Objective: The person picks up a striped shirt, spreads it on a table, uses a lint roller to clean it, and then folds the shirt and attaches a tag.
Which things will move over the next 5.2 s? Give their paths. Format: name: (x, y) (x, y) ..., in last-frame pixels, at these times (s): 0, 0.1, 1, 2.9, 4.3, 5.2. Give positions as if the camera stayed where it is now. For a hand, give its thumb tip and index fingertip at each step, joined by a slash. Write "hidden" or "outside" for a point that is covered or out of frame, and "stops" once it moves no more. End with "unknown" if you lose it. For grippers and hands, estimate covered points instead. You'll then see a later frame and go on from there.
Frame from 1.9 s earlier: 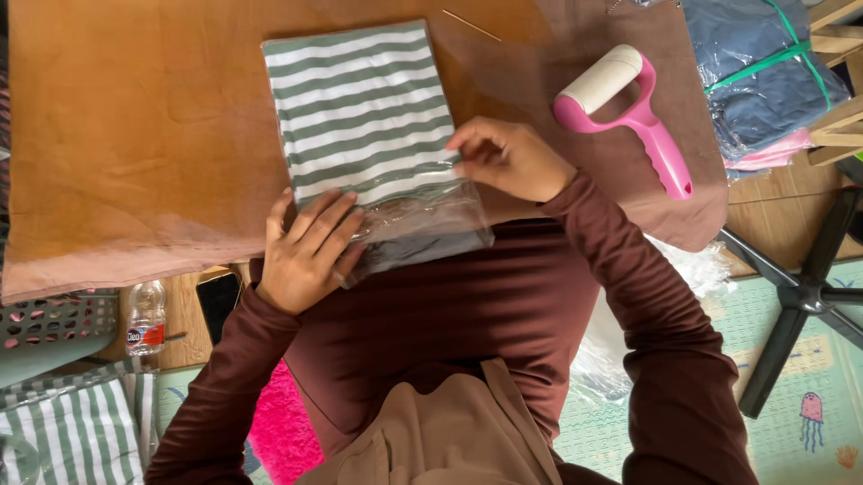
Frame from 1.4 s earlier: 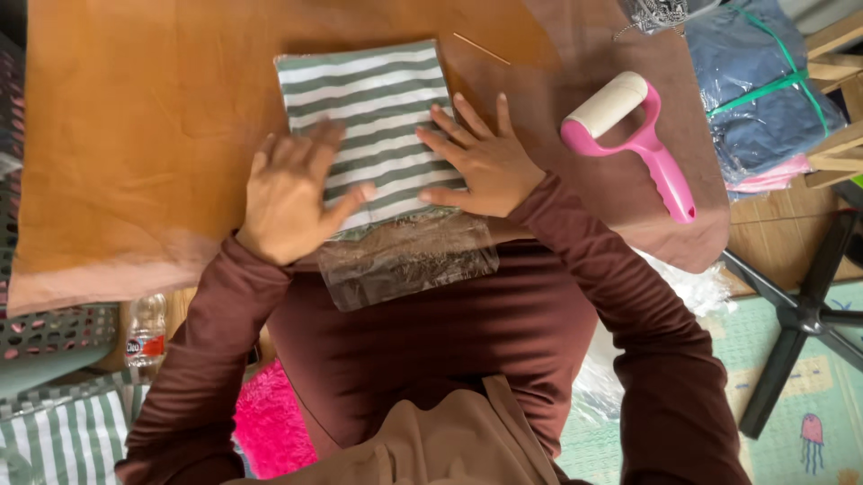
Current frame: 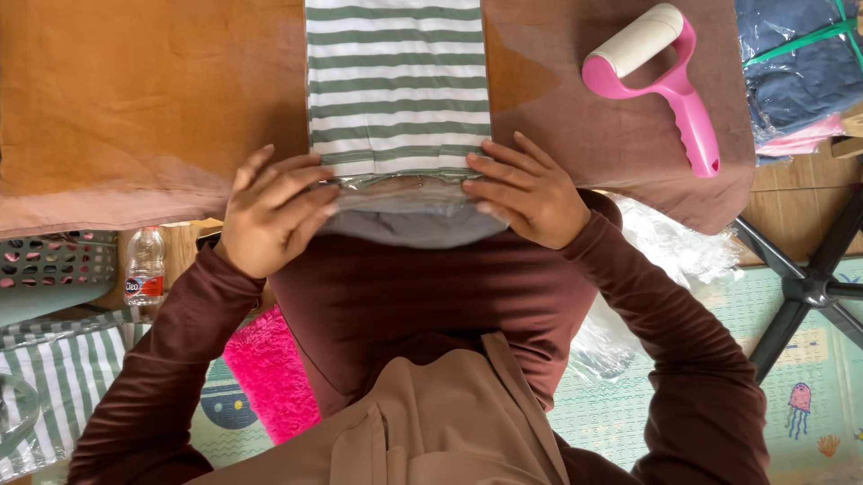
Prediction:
folded green striped shirt in clear bag: (398, 92) (396, 93) (397, 83) (366, 63) (356, 94) (82, 428)
left hand: (336, 208)/(338, 195) (323, 191)/(330, 185) (316, 146)/(313, 136) outside (278, 42)/(243, 18) outside
right hand: (480, 207)/(462, 182) (486, 191)/(467, 177) (489, 150)/(494, 113) outside (444, 106)/(461, 85) (127, 355)/(123, 353)

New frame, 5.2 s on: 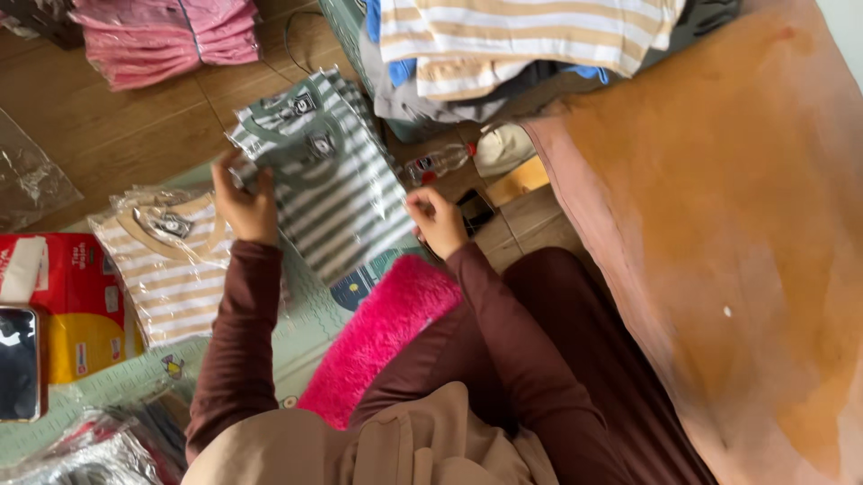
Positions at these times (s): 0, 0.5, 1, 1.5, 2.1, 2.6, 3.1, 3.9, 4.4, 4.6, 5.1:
folded green striped shirt in clear bag: (328, 195) (320, 155) (320, 154) (318, 150) (324, 142) stops
green and white striped T-shirt: hidden outside outside outside outside outside outside outside (857, 422) (775, 352) (695, 318)
left hand: (268, 171)/(239, 150) (279, 133)/(222, 127) (289, 138)/(241, 125) (364, 208)/(329, 141) (408, 121)/(349, 36) (501, 34)/(478, 7) (498, 36)/outside (836, 282)/(856, 267) outside (818, 178)/(843, 166) (760, 165)/(757, 155)
right hand: (410, 208)/(409, 203) (376, 170)/(387, 149) (373, 175)/(385, 147) (380, 196)/(369, 156) (462, 95)/(469, 69) outside outside outside outside outside outside

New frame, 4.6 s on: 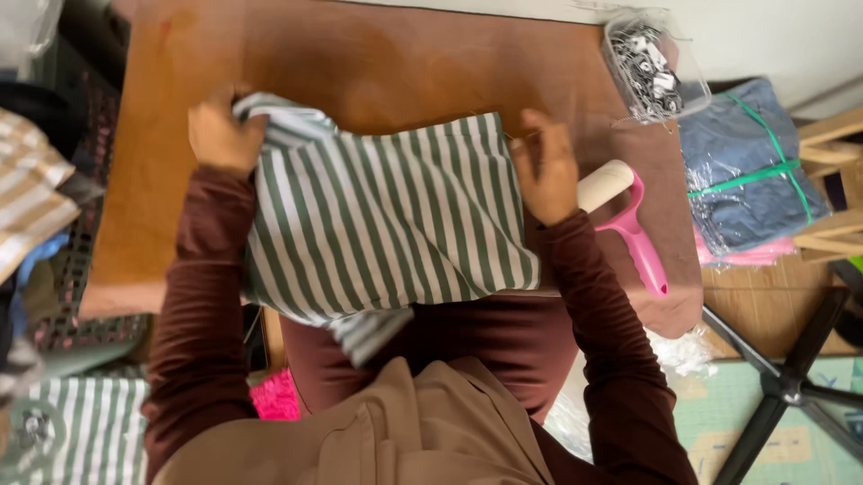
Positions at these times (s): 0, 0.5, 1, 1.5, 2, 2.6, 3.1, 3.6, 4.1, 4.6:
green and white striped T-shirt: (384, 222) (379, 227) (383, 223) (388, 224) (379, 218) (443, 287) (388, 140) (390, 148) (397, 185) (421, 190)
thin wooden stick: hidden (479, 125) (539, 117) (589, 109) stops
left hand: (256, 116)/(250, 97) (246, 134)/(234, 133) (236, 120)/(231, 129) (248, 127)/(232, 139) (161, 132)/(156, 144) outside (292, 84)/(238, 49) (303, 237)/(281, 210) (276, 210)/(250, 192) (329, 58)/(301, 50)
right hand: (517, 144)/(524, 118) (487, 140)/(487, 130) (512, 137)/(516, 141) (514, 115)/(532, 120) (521, 111)/(544, 108) (740, 188)/(831, 180) (498, 149)/(504, 112) (520, 202)/(519, 208) (535, 201)/(533, 176) (521, 99)/(518, 101)

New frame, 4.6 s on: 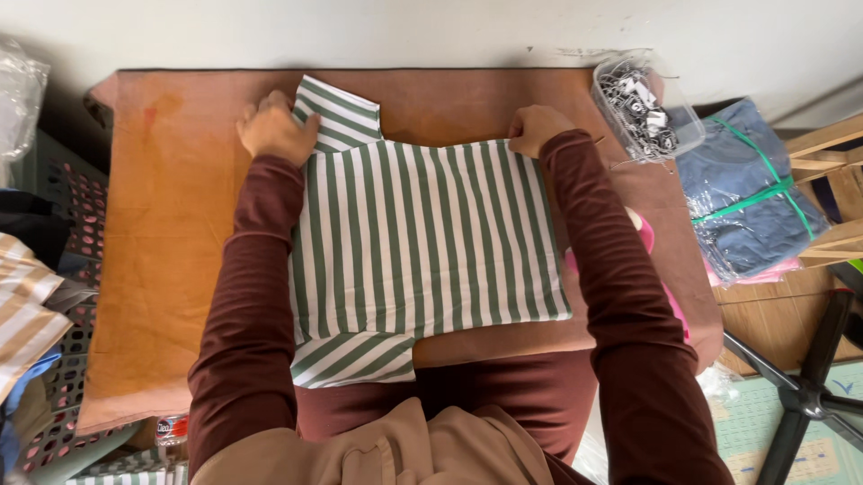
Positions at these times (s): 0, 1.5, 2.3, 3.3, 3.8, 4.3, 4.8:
green and white striped T-shirt: (421, 240) (398, 225) (397, 217) stops
pink lint roller: (645, 240) (645, 240) (520, 333) (266, 242) (372, 170) (368, 129) (439, 128)
left hand: (315, 115)/(286, 108) (309, 346)/(261, 291) (193, 339)/(176, 301) (115, 391)/(102, 330) (254, 343)/(252, 298) (250, 330)/(243, 298) (270, 311)/(252, 292)
right hand: (518, 143)/(514, 144) (509, 317)/(512, 293) (536, 373)/(546, 343) (286, 257)/(289, 240) (377, 186)/(392, 173) (370, 139)/(385, 129) (415, 89)/(429, 105)

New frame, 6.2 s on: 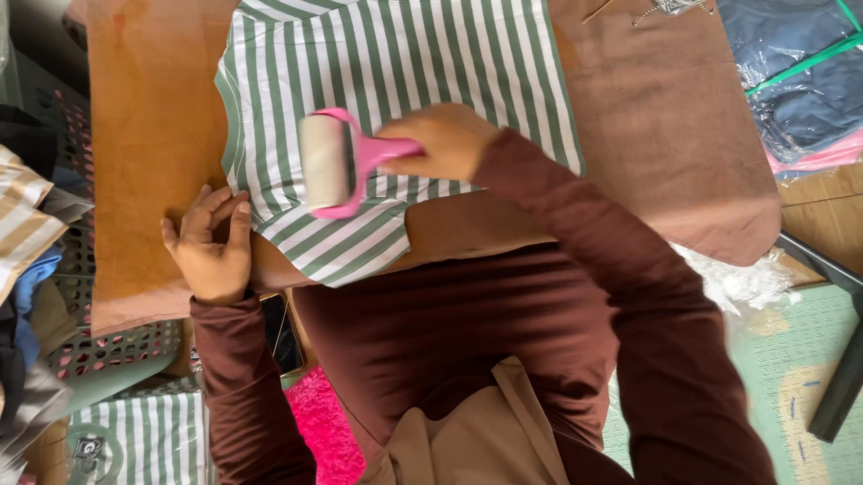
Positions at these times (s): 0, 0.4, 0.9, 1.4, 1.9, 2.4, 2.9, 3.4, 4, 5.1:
green and white striped T-shirt: (398, 92) (398, 92) (398, 92) (398, 92) (398, 92) (398, 92) (391, 115) (385, 98) (390, 107) (392, 128)
pink lint roller: (357, 158) (621, 135) (471, 56) (540, 21) (655, 118) (686, 114) stops
left hand: (245, 205)/(234, 196) (245, 200)/(232, 191) (243, 200)/(231, 194) (242, 201)/(231, 194) (238, 200)/(228, 194) (306, 255)/(276, 262) (281, 266)/(271, 264) (216, 186)/(191, 173) (245, 199)/(230, 183) (293, 180)/(264, 154)
right hand: (392, 172)/(389, 159) (638, 163)/(632, 122) (489, 70)/(495, 56) (556, 38)/(569, 14) (661, 137)/(672, 118) (596, 174)/(626, 126) (563, 181)/(558, 178) (575, 115)/(565, 109) (563, 150)/(556, 134) (534, 159)/(541, 138)

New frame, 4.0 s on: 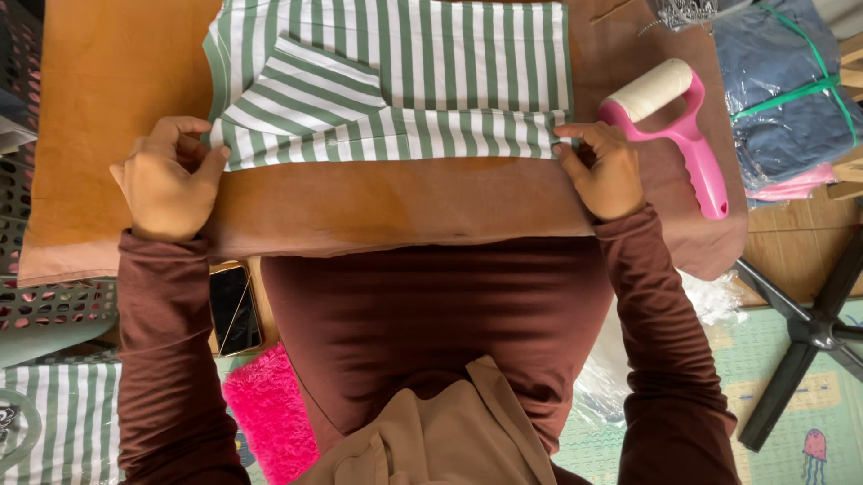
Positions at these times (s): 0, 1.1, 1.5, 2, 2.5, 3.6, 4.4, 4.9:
green and white striped T-shirt: (391, 81) (392, 102) (392, 98) (391, 115) (390, 114) (395, 90) (393, 83) (397, 91)
left hand: (222, 154)/(207, 133) (281, 139)/(250, 107) (284, 140)/(284, 126) (263, 226)/(277, 206) (245, 235)/(276, 236) (240, 146)/(219, 116) (379, 171)/(373, 115) (325, 217)/(296, 131)
right hand: (561, 149)/(557, 132) (534, 153)/(543, 132) (544, 178)/(542, 167) (550, 218)/(545, 197) (554, 204)/(552, 199) (553, 145)/(545, 137) (499, 173)/(483, 142) (517, 200)/(512, 155)

